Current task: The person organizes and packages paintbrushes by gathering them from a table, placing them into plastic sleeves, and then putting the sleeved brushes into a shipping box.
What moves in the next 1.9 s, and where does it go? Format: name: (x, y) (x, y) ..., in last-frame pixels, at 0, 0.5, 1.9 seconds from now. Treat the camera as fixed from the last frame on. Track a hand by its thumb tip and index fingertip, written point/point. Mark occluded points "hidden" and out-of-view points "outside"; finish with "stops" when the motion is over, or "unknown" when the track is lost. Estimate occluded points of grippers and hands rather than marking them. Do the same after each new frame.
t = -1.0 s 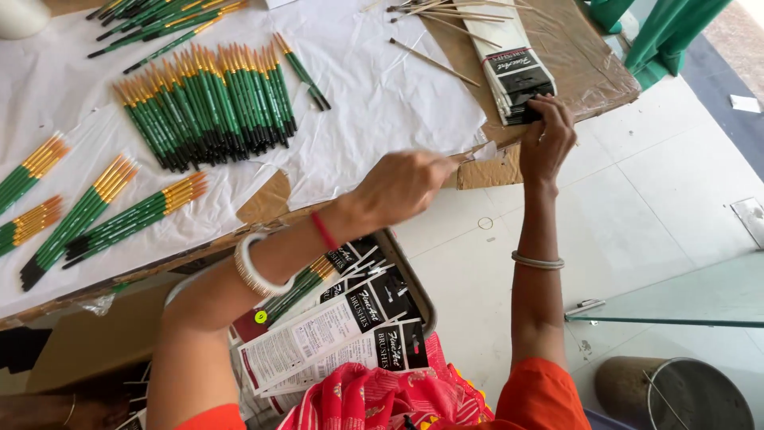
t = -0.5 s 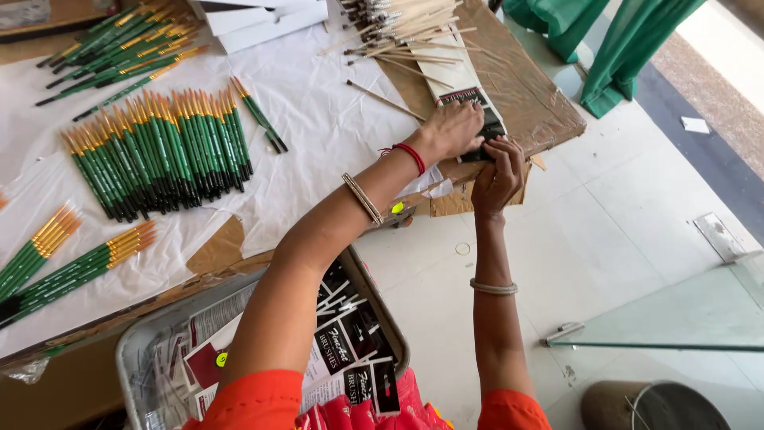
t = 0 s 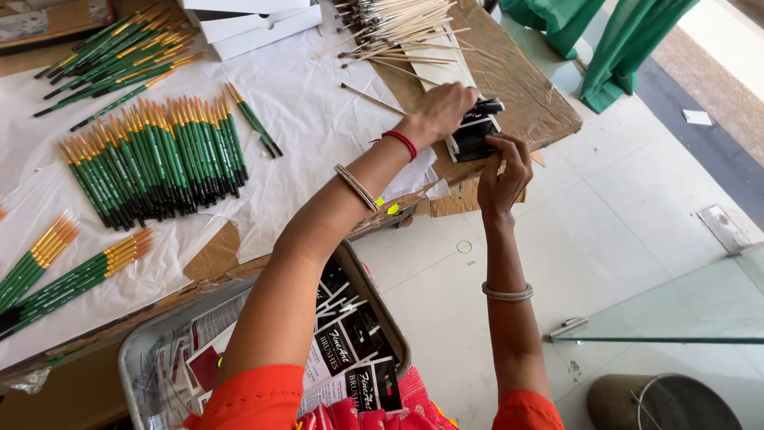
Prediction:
left hand: (452, 107)/(459, 107) (484, 113)/(471, 121) unknown
right hand: (499, 152)/(491, 138) (460, 143)/(459, 130) (405, 140)/(446, 66)

